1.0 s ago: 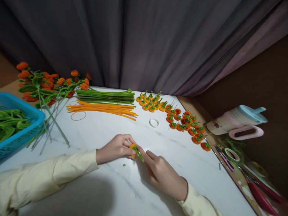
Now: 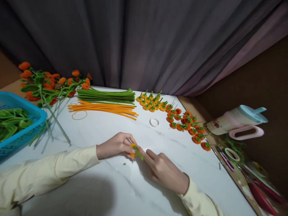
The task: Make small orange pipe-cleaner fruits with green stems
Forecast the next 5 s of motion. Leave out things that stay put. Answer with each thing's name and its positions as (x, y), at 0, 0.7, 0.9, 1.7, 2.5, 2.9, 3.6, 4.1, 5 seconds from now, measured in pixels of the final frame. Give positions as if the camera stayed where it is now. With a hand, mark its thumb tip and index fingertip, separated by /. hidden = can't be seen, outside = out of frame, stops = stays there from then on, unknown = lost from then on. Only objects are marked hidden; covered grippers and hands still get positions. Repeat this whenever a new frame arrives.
orange pipe-cleaner fruit with green stem: (135, 149) (134, 150) (135, 150) (134, 151) (136, 151) (137, 154) (137, 156) (138, 155) (137, 159)
thin wooden stick: hidden (160, 158) (161, 159) (163, 155) (157, 142) stops
right hand: (154, 165)/(136, 146) (154, 161)/(136, 145) (154, 160)/(136, 147) (155, 161)/(136, 151) (146, 151)/(142, 148) (145, 153)/(140, 151) (143, 155)/(139, 156) (142, 153)/(140, 151) (147, 154)/(139, 159)

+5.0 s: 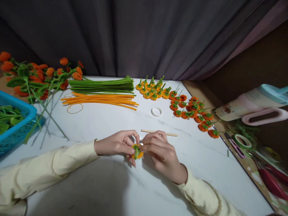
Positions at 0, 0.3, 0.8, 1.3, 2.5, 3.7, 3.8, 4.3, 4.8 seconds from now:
orange pipe-cleaner fruit with green stem: (137, 152) (137, 151) (137, 153) (136, 154) (139, 144) (140, 146) (140, 146) (139, 148) (141, 145)
left hand: (141, 151)/(137, 145) (140, 151)/(138, 144) (140, 153)/(137, 146) (140, 153)/(137, 146) (140, 145)/(136, 141) (140, 144)/(137, 142) (140, 144)/(137, 142) (140, 146)/(136, 145) (138, 150)/(139, 149)
right hand: (148, 147)/(139, 152) (150, 146)/(140, 150) (152, 148)/(139, 151) (145, 153)/(140, 154) (145, 147)/(139, 141) (154, 146)/(142, 146) (155, 146)/(142, 146) (149, 151)/(141, 150) (149, 148)/(143, 147)

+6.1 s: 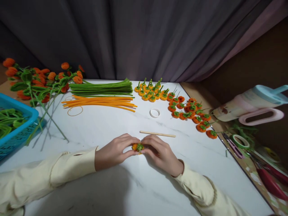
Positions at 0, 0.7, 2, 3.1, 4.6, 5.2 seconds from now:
left hand: (139, 151)/(142, 143) (138, 151)/(143, 149) (138, 152)/(143, 147) (141, 156)/(144, 139) (142, 137)/(137, 147) (138, 144)/(138, 144)
right hand: (143, 150)/(140, 146) (142, 151)/(139, 151) (140, 158)/(140, 146) (140, 148)/(138, 148) (148, 151)/(141, 145) (147, 145)/(146, 150)

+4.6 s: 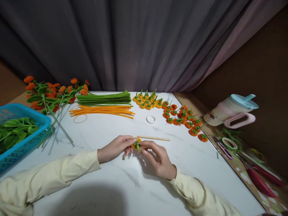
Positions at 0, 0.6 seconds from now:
left hand: (139, 139)/(135, 148) (136, 145)/(136, 146)
right hand: (143, 150)/(138, 145) (143, 146)/(142, 151)

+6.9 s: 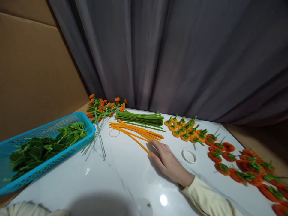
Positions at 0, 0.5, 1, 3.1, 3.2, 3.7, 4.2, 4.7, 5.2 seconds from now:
orange pipe cleaner: (136, 140) (134, 140) (131, 143) (120, 185) (120, 187) (115, 175) (157, 177) (152, 179) (160, 166)
orange pipe cleaner: hidden hidden hidden outside outside (165, 180) outside outside outside
right hand: (155, 155)/(150, 141) (157, 151)/(151, 145) (165, 152)/(156, 143) outside outside (169, 184)/(166, 186) (177, 185)/(174, 192) (178, 182)/(176, 189) (178, 181)/(178, 187)

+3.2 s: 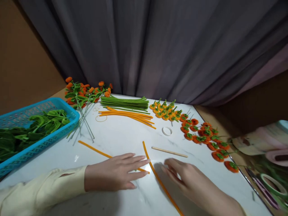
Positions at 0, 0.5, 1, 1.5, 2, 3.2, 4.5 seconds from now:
orange pipe cleaner: (112, 158) (106, 151) (143, 147) (140, 149) (146, 139) (178, 176) (178, 180)
orange pipe cleaner: (160, 181) (149, 148) (181, 179) (180, 177) (179, 176) (181, 176) (181, 181)
left hand: (135, 186)/(148, 174) (137, 159)/(138, 160) (154, 140)/(152, 142) (152, 135)/(147, 143) (148, 147)/(150, 144) (154, 143)/(151, 152) (153, 147)/(152, 152)
right hand: (166, 166)/(169, 175) (152, 151)/(150, 152) (158, 149)/(156, 154) (159, 147)/(157, 152) stops

